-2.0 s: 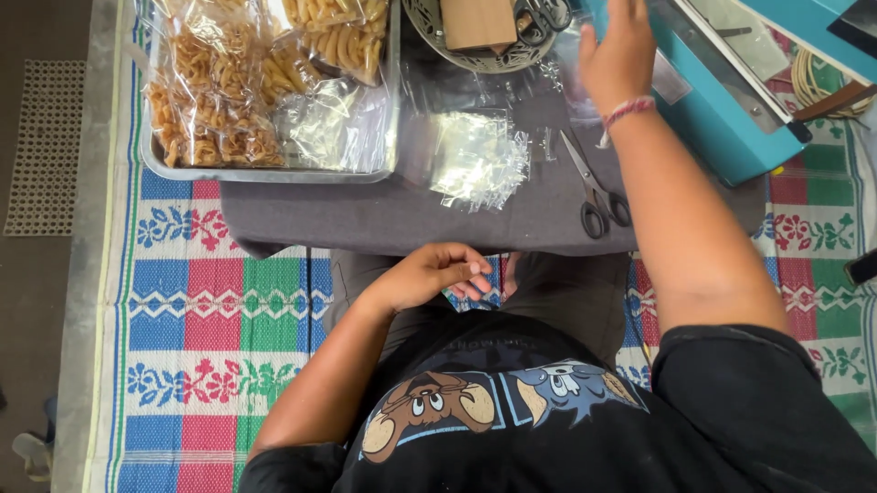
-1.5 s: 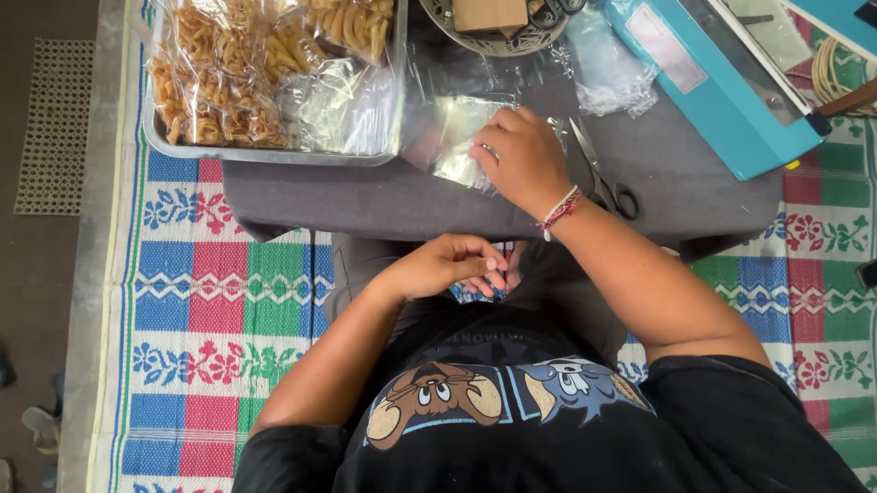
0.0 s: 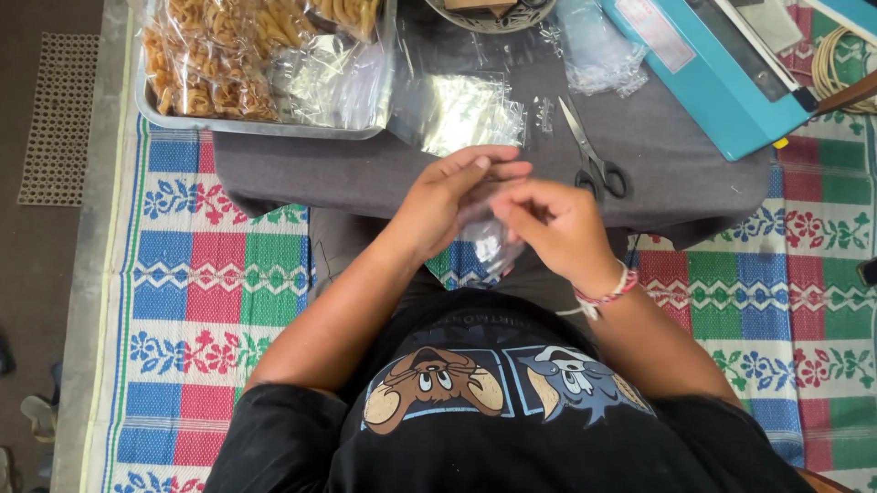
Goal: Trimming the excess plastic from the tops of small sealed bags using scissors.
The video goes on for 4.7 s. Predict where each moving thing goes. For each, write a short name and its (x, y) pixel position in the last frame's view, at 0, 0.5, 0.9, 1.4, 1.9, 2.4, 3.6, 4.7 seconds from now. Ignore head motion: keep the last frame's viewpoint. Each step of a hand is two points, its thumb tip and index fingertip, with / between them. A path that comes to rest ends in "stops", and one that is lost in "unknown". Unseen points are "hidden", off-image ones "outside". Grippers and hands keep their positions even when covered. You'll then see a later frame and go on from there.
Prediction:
small clear plastic bag: (491, 233) (499, 225) (497, 211) (494, 198) (489, 197) (479, 187) stops
left hand: (485, 162)/(512, 149) (506, 174)/(528, 152) (504, 175)/(535, 151) (510, 172)/(509, 166) (506, 170)/(504, 162) (465, 134)/(462, 137) (460, 144)/(458, 142) (466, 142)/(463, 142)
right hand: (494, 207)/(492, 206) (502, 177)/(516, 177) (501, 190)/(497, 193) (508, 189)/(502, 195) (503, 190)/(498, 198) (499, 214)/(501, 215) (490, 246)/(488, 218) (491, 222)/(492, 190)

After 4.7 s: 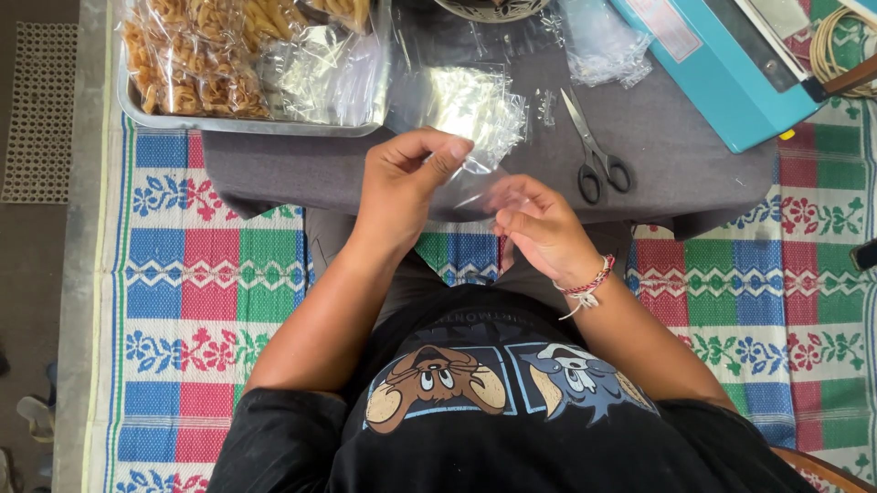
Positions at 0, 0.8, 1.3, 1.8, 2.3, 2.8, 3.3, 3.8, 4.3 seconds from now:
small clear plastic bag: (474, 189) (481, 172) (488, 178) (492, 179) (497, 224) (495, 244) (498, 238) (495, 223) (496, 229)
left hand: (469, 144)/(465, 143) (432, 127)/(436, 132) (439, 141)/(438, 148) (440, 148)/(438, 151) (491, 195)/(495, 164) (532, 244)/(543, 161) (521, 220)/(533, 231) (519, 205)/(534, 219) (525, 213)/(539, 227)
right hand: (493, 223)/(494, 189) (532, 184)/(525, 183) (545, 182)/(540, 186) (549, 179)/(546, 182) (528, 214)/(530, 223) (516, 225)/(519, 227) (519, 190)/(524, 191) (517, 176)/(530, 186) (501, 176)/(511, 185)

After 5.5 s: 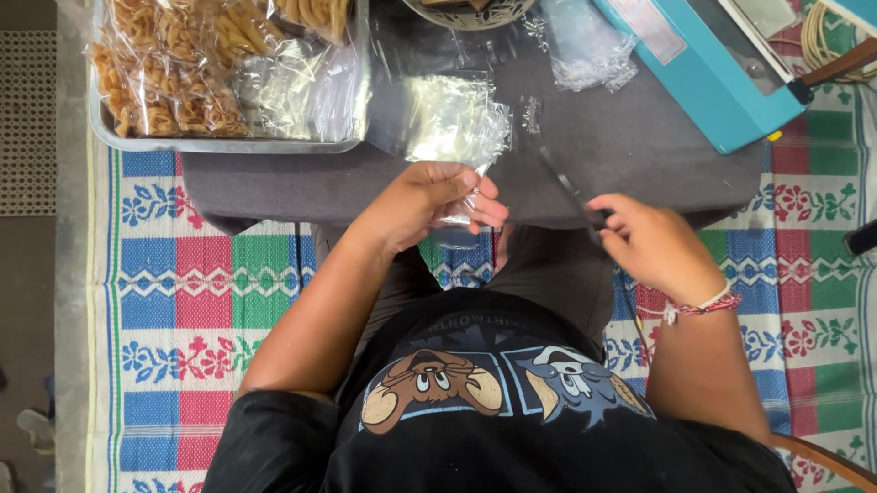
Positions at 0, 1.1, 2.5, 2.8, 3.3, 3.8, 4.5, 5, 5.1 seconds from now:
black-handled scissors: (580, 203) (548, 233) (545, 235) (586, 186) (564, 143) stops
small clear plastic bag: (459, 212) (468, 233) (478, 260) (466, 255) (464, 242) (484, 223) (570, 43) (581, 34) (581, 34)
left hand: (475, 177)/(494, 193) (497, 218)/(507, 237) (511, 252)/(518, 270) (491, 238)/(501, 257) (491, 215)/(504, 227) (508, 196)/(526, 198) (496, 205)/(508, 210) stops
right hand: (605, 241)/(592, 207) (599, 261)/(536, 255) (607, 257)/(530, 252) (622, 225)/(566, 197) (578, 178)/(586, 164) (516, 161)/(507, 159) outside/(577, 3) (524, 33)/(523, 50) (480, 98)/(497, 105)

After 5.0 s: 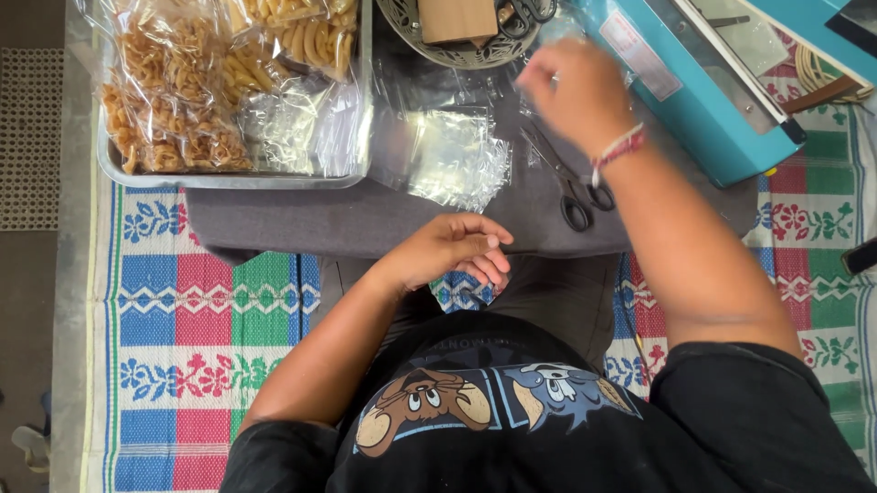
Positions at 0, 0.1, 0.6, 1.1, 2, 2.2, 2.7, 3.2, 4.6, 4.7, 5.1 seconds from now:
small clear plastic bag: hidden (449, 153) (447, 151) (455, 222) (495, 212) (492, 210) (515, 230) (529, 239) (529, 233) (526, 236) (528, 257)
left hand: (498, 240)/(511, 244) (498, 240)/(511, 244) (497, 243)/(508, 240) (429, 174)/(454, 157) (424, 91)/(453, 87) (432, 85)/(458, 81) (527, 178)/(532, 170) (533, 227)/(557, 210) (522, 214)/(530, 211) (521, 216)/(530, 213) (519, 236)/(528, 234)
right hand: (525, 70)/(524, 86) (482, 133)/(499, 139) (503, 142)/(501, 144) (526, 247)/(512, 239) (554, 272)/(541, 267) (557, 287)/(535, 283) (532, 250)/(532, 246) (533, 207)/(557, 187) (541, 216)/(543, 218) (541, 218)/(544, 222) (526, 243)/(530, 243)

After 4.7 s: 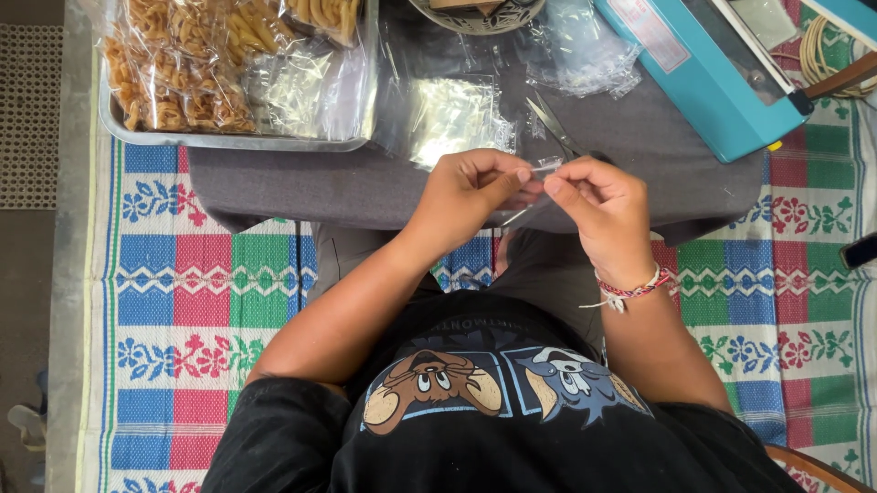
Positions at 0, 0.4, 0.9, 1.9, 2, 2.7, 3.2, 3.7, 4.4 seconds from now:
black-handled scissors: (569, 145) (569, 145) (569, 145) (569, 145) (569, 145) (569, 145) (569, 145) (569, 145) (606, 171)
small clear plastic bag: (532, 196) (533, 217) (518, 176) (492, 253) (481, 268) (504, 265) (504, 267) (504, 269) (475, 242)
left hand: (527, 174)/(536, 172) (525, 196)/(533, 194) (485, 134)/(486, 130) (508, 222)/(520, 188) (520, 257)/(532, 242) (520, 261)/(526, 283) (519, 259)/(528, 285) (519, 262)/(530, 285) (500, 204)/(514, 230)
right hand: (547, 178)/(549, 183) (532, 203)/(535, 203) (539, 204)/(542, 201) (528, 226)/(532, 232) (524, 232)/(526, 238) (527, 254)/(542, 256) (514, 258)/(520, 248) (515, 253)/(520, 250) (603, 217)/(622, 178)

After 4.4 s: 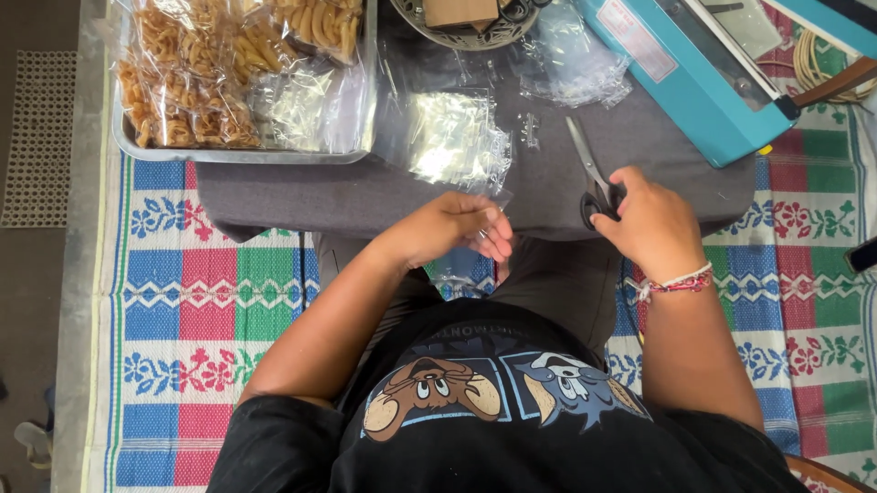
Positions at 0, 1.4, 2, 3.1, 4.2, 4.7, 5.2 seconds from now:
black-handled scissors: (598, 178) (553, 245) (551, 243) (548, 243) (562, 150) stops
small clear plastic bag: (473, 249) (469, 246) (471, 261) (477, 266) (481, 244) (520, 174) (568, 57)
left hand: (496, 212)/(511, 237) (498, 224)/(510, 251) (511, 244)/(516, 275) (512, 256)/(515, 287) (512, 211)/(529, 226) (506, 211)/(521, 218) (500, 212)/(512, 219)
right hand: (598, 223)/(616, 185) (600, 271)/(539, 262) (621, 262)/(533, 262) (620, 269)/(533, 264) (540, 196)/(537, 177) (547, 130)/(544, 131) (583, 6)/(575, 7)

